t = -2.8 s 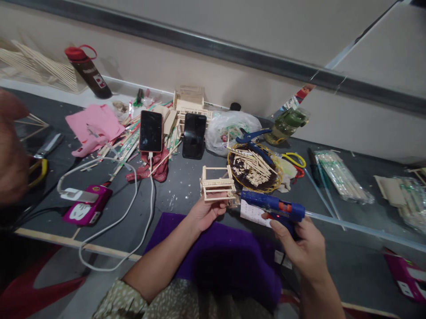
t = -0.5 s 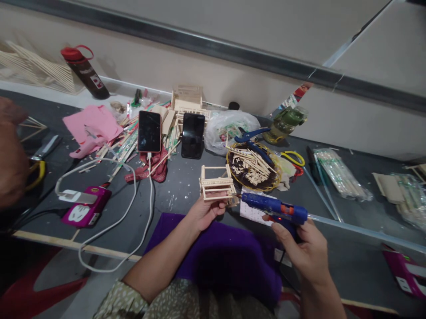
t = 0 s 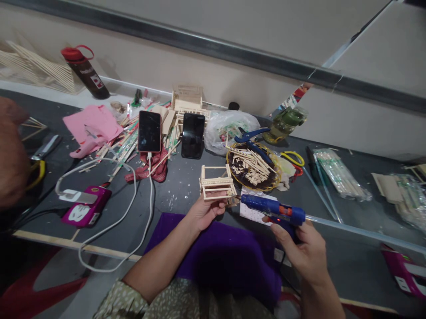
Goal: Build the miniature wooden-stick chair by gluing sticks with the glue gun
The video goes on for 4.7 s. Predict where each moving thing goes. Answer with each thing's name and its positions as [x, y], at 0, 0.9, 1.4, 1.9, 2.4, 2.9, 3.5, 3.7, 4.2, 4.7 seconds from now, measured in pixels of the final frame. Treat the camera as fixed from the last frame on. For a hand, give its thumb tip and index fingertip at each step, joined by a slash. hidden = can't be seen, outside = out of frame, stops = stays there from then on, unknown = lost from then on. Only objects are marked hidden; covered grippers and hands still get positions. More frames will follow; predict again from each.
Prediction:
blue hot glue gun: [279, 211] [278, 211] [278, 211] [279, 211] [279, 211] [278, 213] [279, 208] [276, 204] stops
right hand: [273, 224]/[270, 219] [273, 223]/[270, 218] [272, 224]/[271, 218] [272, 224]/[271, 218] [272, 223]/[271, 218] [274, 225]/[271, 219] [274, 221]/[269, 216] [272, 216]/[267, 211] [272, 214]/[269, 208] [272, 214]/[270, 209]

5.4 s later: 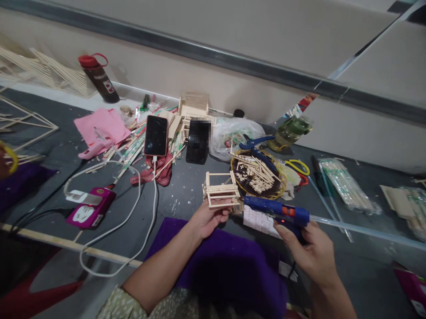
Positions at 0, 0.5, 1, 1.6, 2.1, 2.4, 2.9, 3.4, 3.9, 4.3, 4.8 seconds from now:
blue hot glue gun: [282, 212] [283, 211] [284, 212] [285, 213] [287, 214] [291, 214] [294, 226] [282, 221] stops
right hand: [278, 226]/[276, 221] [279, 224]/[277, 219] [279, 226]/[277, 221] [280, 226]/[277, 221] [281, 227]/[277, 222] [285, 230]/[281, 226] [296, 240]/[289, 237] [284, 225]/[287, 226] [245, 211]/[242, 204] [242, 208]/[237, 200] [243, 208]/[236, 198]

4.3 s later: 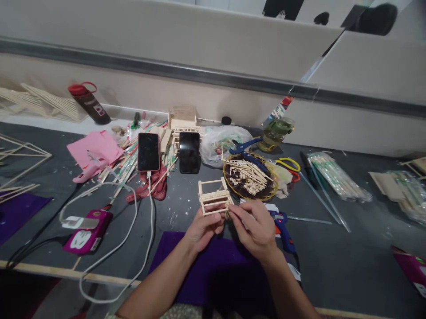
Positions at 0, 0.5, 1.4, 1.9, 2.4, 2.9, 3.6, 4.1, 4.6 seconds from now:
left hand: [223, 216]/[225, 204] [222, 214]/[225, 205] [222, 214]/[225, 205] [222, 215]/[225, 207] [223, 214]/[225, 206] [222, 215]/[225, 206] [225, 217]/[227, 204] [214, 231]/[212, 227] [206, 221]/[201, 203]
right hand: [235, 214]/[229, 206] [237, 214]/[228, 205] [237, 214]/[226, 205] [237, 214]/[230, 206] [238, 214]/[229, 206] [239, 214]/[227, 205] [248, 216]/[241, 205] [240, 223]/[237, 210] [233, 223]/[227, 216]

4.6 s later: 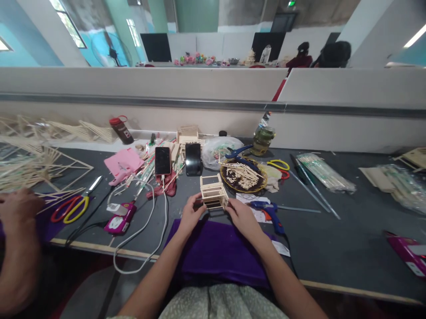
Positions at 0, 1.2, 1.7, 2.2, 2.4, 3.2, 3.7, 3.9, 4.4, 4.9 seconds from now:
left hand: [207, 206]/[203, 194] [204, 204]/[205, 203] [208, 207]/[206, 201] [201, 188]/[196, 179] [205, 184]/[202, 175] [208, 179]/[207, 179] [208, 178]/[207, 178] stops
right hand: [228, 207]/[223, 203] [222, 176]/[229, 188] [221, 178]/[226, 188] [223, 183]/[222, 185] [231, 183]/[226, 180] [232, 193]/[227, 192] [229, 190]/[226, 188] [226, 186]/[224, 182] [223, 185]/[220, 181] [224, 184]/[220, 180]

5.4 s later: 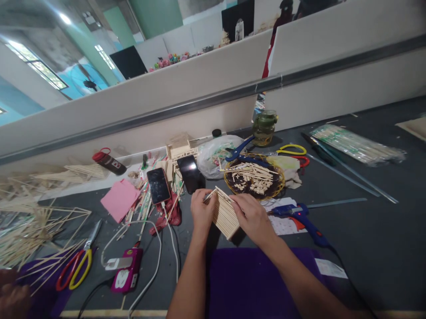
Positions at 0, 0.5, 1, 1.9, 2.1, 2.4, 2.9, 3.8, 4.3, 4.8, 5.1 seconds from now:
blue hot glue gun: [298, 213] [298, 213] [298, 213] [296, 212] [295, 212] [297, 211] [310, 213] [248, 199] [236, 196] [234, 205] [230, 205]
right hand: [234, 203]/[227, 197] [235, 203]/[227, 198] [234, 203]/[228, 197] [309, 228]/[312, 224] [303, 225]/[307, 223] [308, 221]/[308, 218] [319, 231]/[320, 223] [248, 215]/[246, 207] [239, 211]/[236, 204] [238, 215]/[228, 203] [235, 216]/[228, 206]

